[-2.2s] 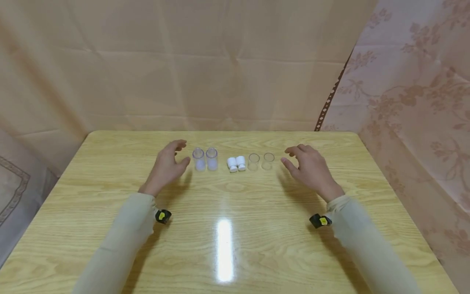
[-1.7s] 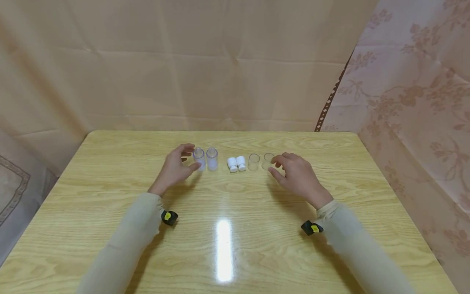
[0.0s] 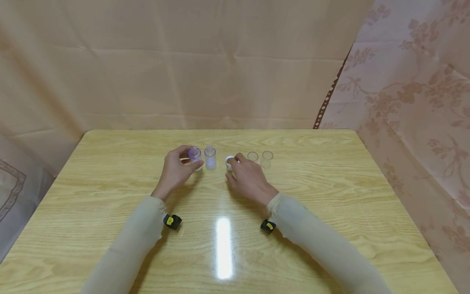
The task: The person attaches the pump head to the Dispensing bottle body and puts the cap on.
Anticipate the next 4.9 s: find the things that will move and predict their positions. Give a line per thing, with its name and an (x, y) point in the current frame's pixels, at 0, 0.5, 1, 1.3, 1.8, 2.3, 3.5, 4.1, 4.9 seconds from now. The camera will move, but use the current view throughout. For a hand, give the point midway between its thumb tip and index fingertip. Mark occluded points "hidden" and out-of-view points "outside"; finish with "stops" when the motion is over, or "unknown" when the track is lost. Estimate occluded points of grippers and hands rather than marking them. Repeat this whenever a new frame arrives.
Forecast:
clear dispensing bottle body: (196, 158) (193, 158) (194, 158) (195, 158) (195, 158) (194, 159) (215, 162) (222, 165) (222, 166)
white pump head: (229, 162) (227, 162) (225, 163) (224, 163) (225, 164) (231, 164) (249, 154) (245, 155) (239, 156)
left hand: (201, 156) (198, 155) (198, 156) (199, 156) (200, 156) (201, 157) (221, 161) (227, 165) (229, 166)
right hand: (229, 168) (226, 167) (227, 165) (227, 163) (229, 164) (231, 164) (244, 155) (242, 155) (236, 159)

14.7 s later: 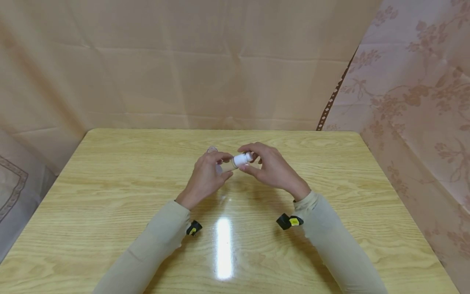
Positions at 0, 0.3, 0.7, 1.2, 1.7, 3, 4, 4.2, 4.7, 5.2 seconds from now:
right hand: (240, 160) (241, 161) (241, 161) (241, 160) (241, 161) (241, 161) (242, 161) (245, 159) (252, 158) (251, 159)

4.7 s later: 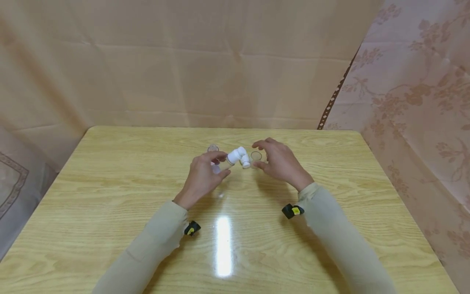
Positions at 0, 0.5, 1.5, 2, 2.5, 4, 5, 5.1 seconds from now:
white pump head: (236, 155) (237, 155) (236, 157) (236, 156) (235, 158) (244, 160) stops
clear plastic cap: (256, 158) (256, 158) (261, 152) (260, 148) (258, 150) (251, 157) stops
right hand: (253, 156) (252, 158) (256, 151) (258, 146) (259, 147) (249, 156) (247, 161) (247, 160)

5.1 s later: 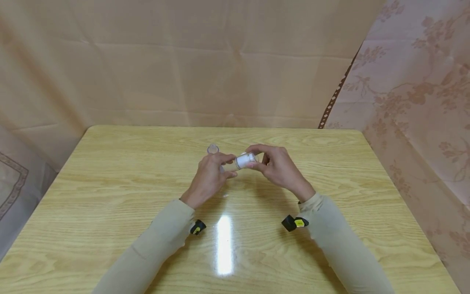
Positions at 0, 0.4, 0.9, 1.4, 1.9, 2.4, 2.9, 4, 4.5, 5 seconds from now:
clear dispensing bottle body: (230, 167) (230, 166) (231, 166) (228, 166) (216, 164) (200, 160) (195, 155) (196, 147) stops
white pump head: (245, 160) (245, 160) (246, 160) (244, 158) (230, 153) (204, 145) (194, 139) (193, 134) stops
clear plastic cap: (249, 159) (249, 159) (250, 159) (248, 157) (233, 151) (205, 141) (194, 136) (193, 131) stops
left hand: (238, 167) (238, 167) (239, 167) (238, 166) (224, 163) (206, 155) (198, 148) (198, 143) (198, 142) (193, 147)
right hand: (247, 160) (247, 159) (248, 160) (247, 156) (251, 157) (251, 163) (249, 167) stops

